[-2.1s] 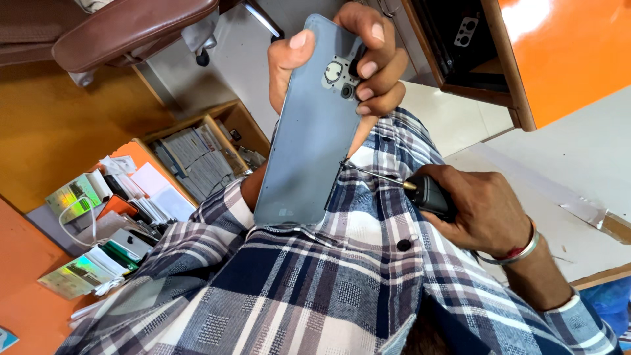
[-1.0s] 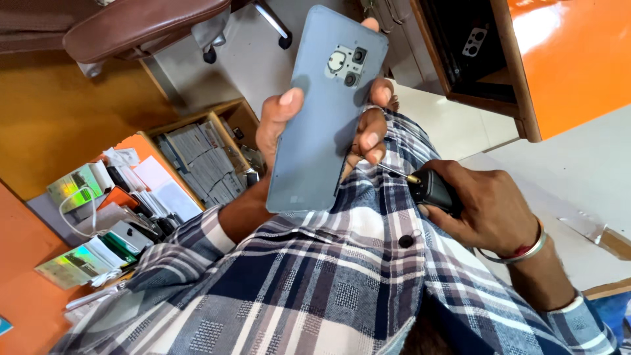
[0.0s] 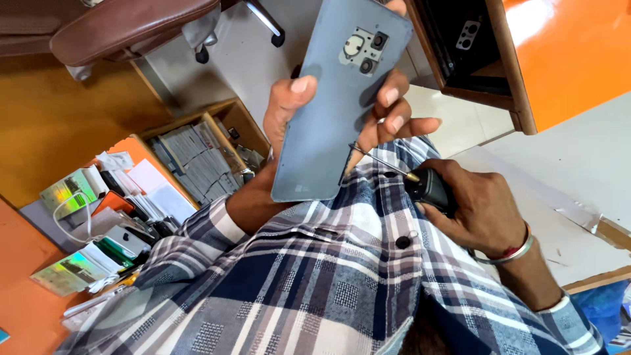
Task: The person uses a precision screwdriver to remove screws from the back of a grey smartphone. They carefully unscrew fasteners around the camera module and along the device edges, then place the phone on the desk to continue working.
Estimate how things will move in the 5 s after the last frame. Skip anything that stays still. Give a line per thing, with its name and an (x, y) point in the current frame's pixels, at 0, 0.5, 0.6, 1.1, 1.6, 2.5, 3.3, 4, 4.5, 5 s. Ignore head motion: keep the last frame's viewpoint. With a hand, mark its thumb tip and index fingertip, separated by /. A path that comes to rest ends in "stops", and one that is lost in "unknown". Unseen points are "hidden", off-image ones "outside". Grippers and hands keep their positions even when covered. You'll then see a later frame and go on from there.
grey smartphone back panel: (335, 101) (335, 102) (335, 102) (332, 98) (335, 98) (333, 93) (332, 87) (341, 90) stops
left hand: (304, 86)/(395, 39) (304, 86)/(393, 27) (304, 87)/(392, 26) (301, 85)/(392, 58) (305, 79)/(395, 28) (299, 65)/(385, 65) (299, 69)/(382, 53) (307, 81)/(384, 48) (308, 78)/(386, 58) (308, 78)/(385, 61)

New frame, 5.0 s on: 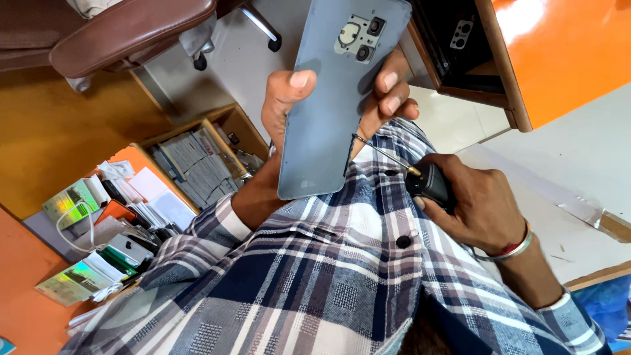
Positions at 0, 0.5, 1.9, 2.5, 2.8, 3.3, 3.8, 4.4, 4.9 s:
grey smartphone back panel: (336, 94) (333, 91) (350, 161) (318, 141) stops
black electric precision screwdriver: (425, 180) (425, 181) (485, 90) (407, 149) (400, 146) stops
left hand: (304, 79)/(381, 60) (303, 72)/(379, 59) (292, 36)/(394, 92) (305, 48)/(348, 74) (332, 43)/(361, 88) (333, 41)/(349, 95) (339, 41)/(349, 97) (336, 39)/(349, 94) (334, 37)/(349, 93)
right hand: (420, 198)/(429, 159) (422, 200)/(428, 160) (440, 131)/(452, 67) (401, 166)/(404, 130) (397, 161)/(402, 127) (391, 168)/(400, 126) (392, 164)/(401, 116) (397, 168)/(405, 118) (395, 170)/(405, 118)

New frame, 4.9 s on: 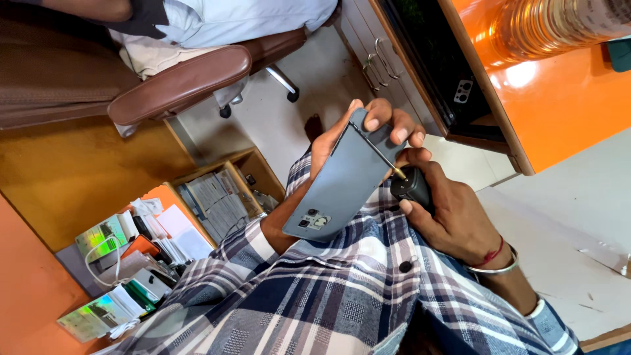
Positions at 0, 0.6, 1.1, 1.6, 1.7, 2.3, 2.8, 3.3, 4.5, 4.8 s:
grey smartphone back panel: (343, 177) (343, 175) (342, 175) (342, 174) (342, 175) (338, 178) (332, 176) (333, 175) (326, 175) (327, 177)
black electric precision screwdriver: (409, 184) (409, 184) (408, 184) (408, 184) (408, 183) (407, 182) (400, 182) (398, 181) stops
left hand: (354, 96)/(366, 138) (357, 95)/(366, 138) (357, 96)/(364, 139) (357, 94)/(364, 139) (357, 94)/(364, 139) (358, 101)/(362, 143) (349, 96)/(357, 135) (351, 93)/(360, 129) stops
right hand: (405, 201)/(412, 157) (402, 199)/(411, 162) (402, 201)/(410, 163) (402, 201)/(410, 163) (403, 200)/(409, 163) (401, 199)/(411, 166) (395, 199)/(404, 159) (392, 197)/(403, 157) stops

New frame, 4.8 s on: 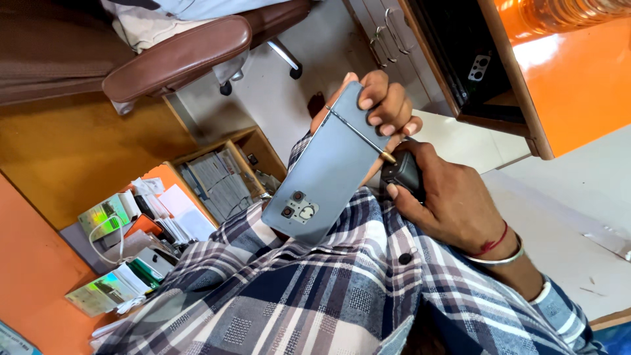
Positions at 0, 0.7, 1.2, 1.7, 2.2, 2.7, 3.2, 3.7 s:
black electric precision screwdriver: (400, 171) (399, 173) (401, 173) (401, 171) (398, 178) (396, 186) (401, 176) (399, 176)
right hand: (393, 187)/(408, 146) (392, 190)/(405, 149) (395, 192)/(407, 150) (396, 189)/(405, 148) (393, 196)/(405, 157) (395, 206)/(399, 168) (397, 193)/(405, 153) (394, 194)/(402, 153)

